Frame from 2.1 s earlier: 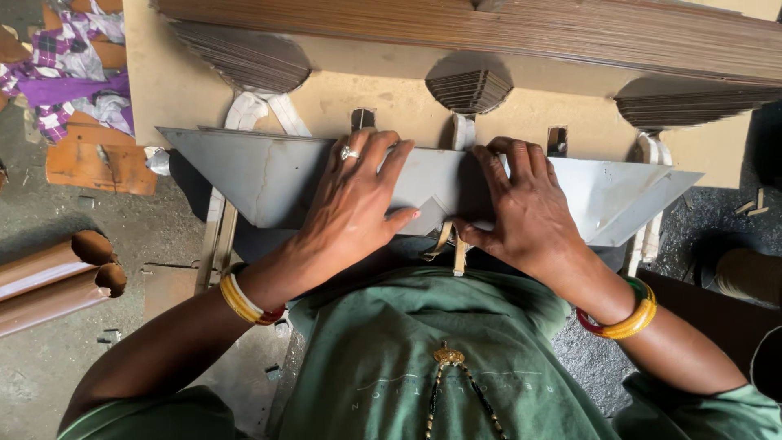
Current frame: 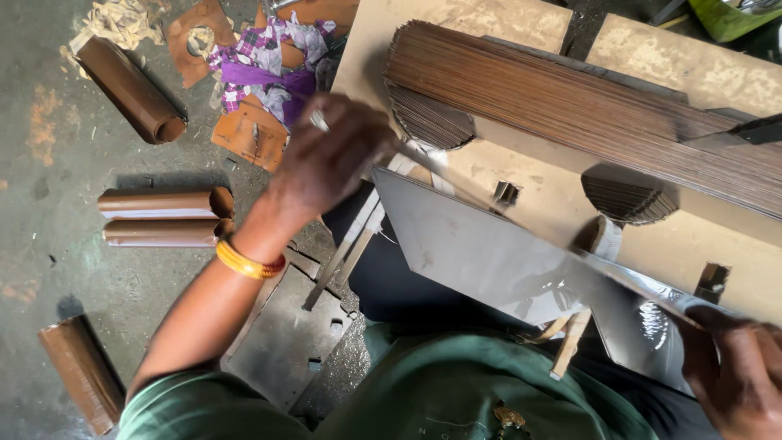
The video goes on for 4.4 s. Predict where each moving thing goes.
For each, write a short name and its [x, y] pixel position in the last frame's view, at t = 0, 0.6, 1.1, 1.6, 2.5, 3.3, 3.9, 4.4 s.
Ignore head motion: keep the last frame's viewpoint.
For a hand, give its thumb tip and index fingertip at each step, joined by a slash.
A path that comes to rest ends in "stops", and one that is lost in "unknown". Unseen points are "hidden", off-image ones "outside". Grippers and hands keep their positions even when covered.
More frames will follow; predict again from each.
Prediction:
grey notched metal sheet: [538, 238] [552, 162] [551, 158] [597, 169] [683, 187] [679, 199] [679, 194] [679, 190]
knife with black taped handle: [751, 130] [751, 130] [751, 130] [751, 130] outside outside outside outside
left hand: [391, 141]/[391, 141] [379, 74]/[387, 75] [391, 76]/[382, 67] [408, 107]/[390, 95] [668, 174]/[671, 164] [658, 189]/[670, 158] [660, 184]/[670, 153] [652, 185]/[659, 163]
right hand: [688, 319]/[698, 308] [696, 240]/[718, 240] [699, 237]/[718, 228] [767, 241]/outside [775, 166]/outside outside outside outside

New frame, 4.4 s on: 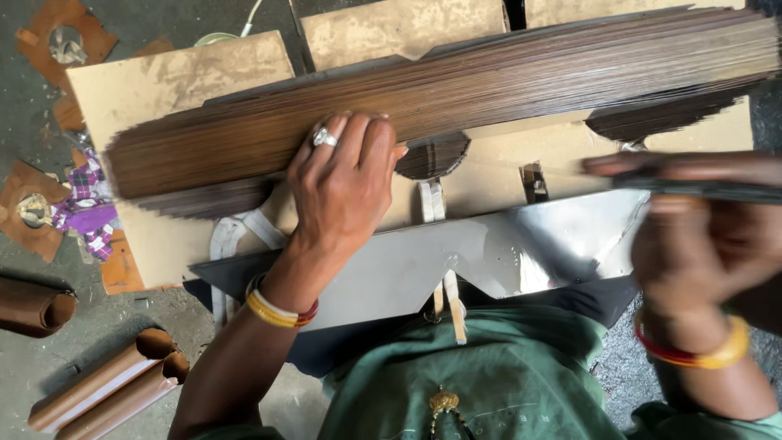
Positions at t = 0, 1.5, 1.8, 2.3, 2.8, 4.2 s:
grey notched metal sheet: [447, 247] [447, 247] [447, 247] [440, 245] [442, 247] [523, 149]
knife with black taped handle: [678, 187] [553, 33] stops
left hand: [399, 150]/[381, 135] [317, 183]/[331, 115] [430, 332]/[409, 227] [431, 312]/[393, 227] [423, 315]/[396, 218] [480, 171]/[445, 166]
right hand: [646, 180]/[651, 171] [569, 124]/[566, 65] [481, 270]/[487, 194] [472, 293]/[473, 216] [471, 289]/[475, 217] outside

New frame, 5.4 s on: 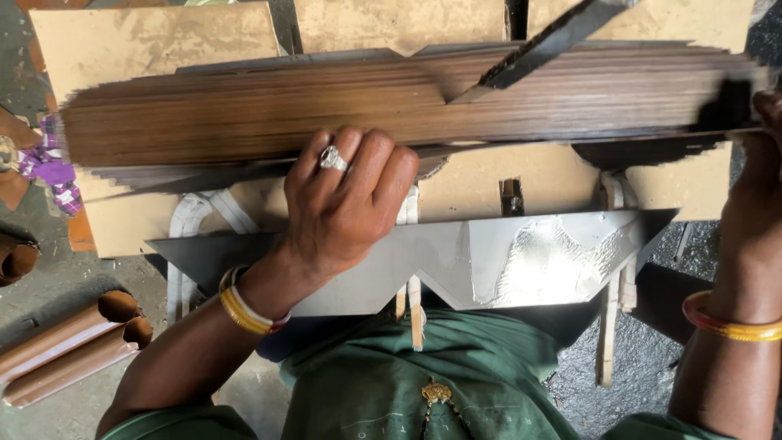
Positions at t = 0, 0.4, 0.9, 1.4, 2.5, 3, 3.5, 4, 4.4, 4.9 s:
grey notched metal sheet: [434, 148] [418, 137] [395, 138] [401, 148] [386, 130] [386, 130] hidden hidden hidden hidden
grey notched metal sheet: [418, 249] [418, 249] [418, 249] [418, 249] [415, 241] [340, 194] [317, 147] [345, 142] [375, 146] [414, 144]
left hand: [386, 147]/[383, 174] [379, 142]/[375, 138] [223, 158]/[223, 158] [213, 167]/[214, 166] [361, 278]/[371, 276] [81, 177]/[76, 184] [67, 154]/[25, 154] [82, 174]/[23, 169] [142, 170]/[96, 156] [361, 142]/[362, 147]
right hand: [750, 131]/[753, 108] [717, 129]/[736, 96] [616, 157]/[549, 130] [574, 132]/[515, 134] [481, 278]/[512, 251] [515, 224]/[512, 220] [464, 162]/[478, 150] [481, 151]/[495, 143] [509, 159]/[529, 144] [489, 143]/[510, 136]

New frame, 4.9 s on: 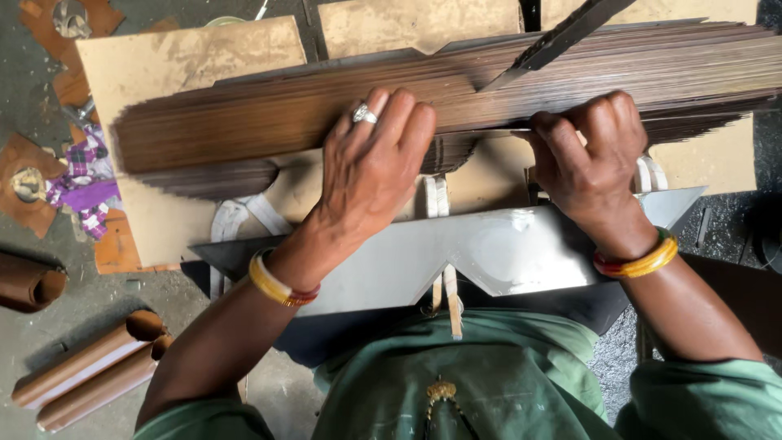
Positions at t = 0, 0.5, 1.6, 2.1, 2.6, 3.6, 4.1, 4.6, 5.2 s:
grey notched metal sheet: [447, 242] [447, 242] [446, 238] [444, 237] [450, 251] [497, 147] [470, 127] [446, 133] [428, 136]
left hand: [399, 133]/[402, 137] [325, 168]/[333, 55] [425, 307]/[403, 209] [429, 293]/[399, 215] [438, 348]/[414, 220] [488, 150]/[471, 136] [437, 138]/[425, 140] [402, 131]/[402, 142] [404, 164]/[413, 56]
right hand: [521, 126]/[543, 116] [549, 123]/[569, 51] [480, 293]/[498, 201] [469, 287]/[482, 205] [479, 292]/[508, 224] outside outside outside [644, 128]/[577, 116]

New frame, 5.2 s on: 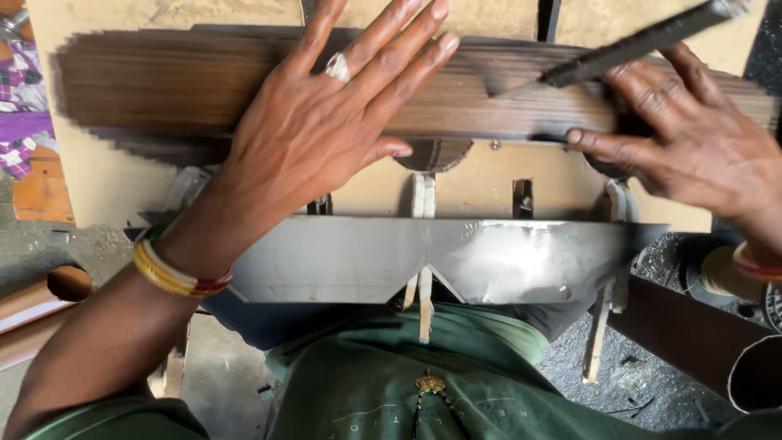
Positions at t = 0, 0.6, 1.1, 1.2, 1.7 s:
left hand: [396, 157]/[426, 52] [383, 182]/[424, 123] [410, 292]/[392, 202] [414, 296]/[391, 202] [358, 249]/[382, 241]
right hand: [618, 159]/[564, 138] [559, 150]/[526, 132] [450, 288]/[469, 206] [454, 293]/[472, 208] [502, 269]/[528, 259]

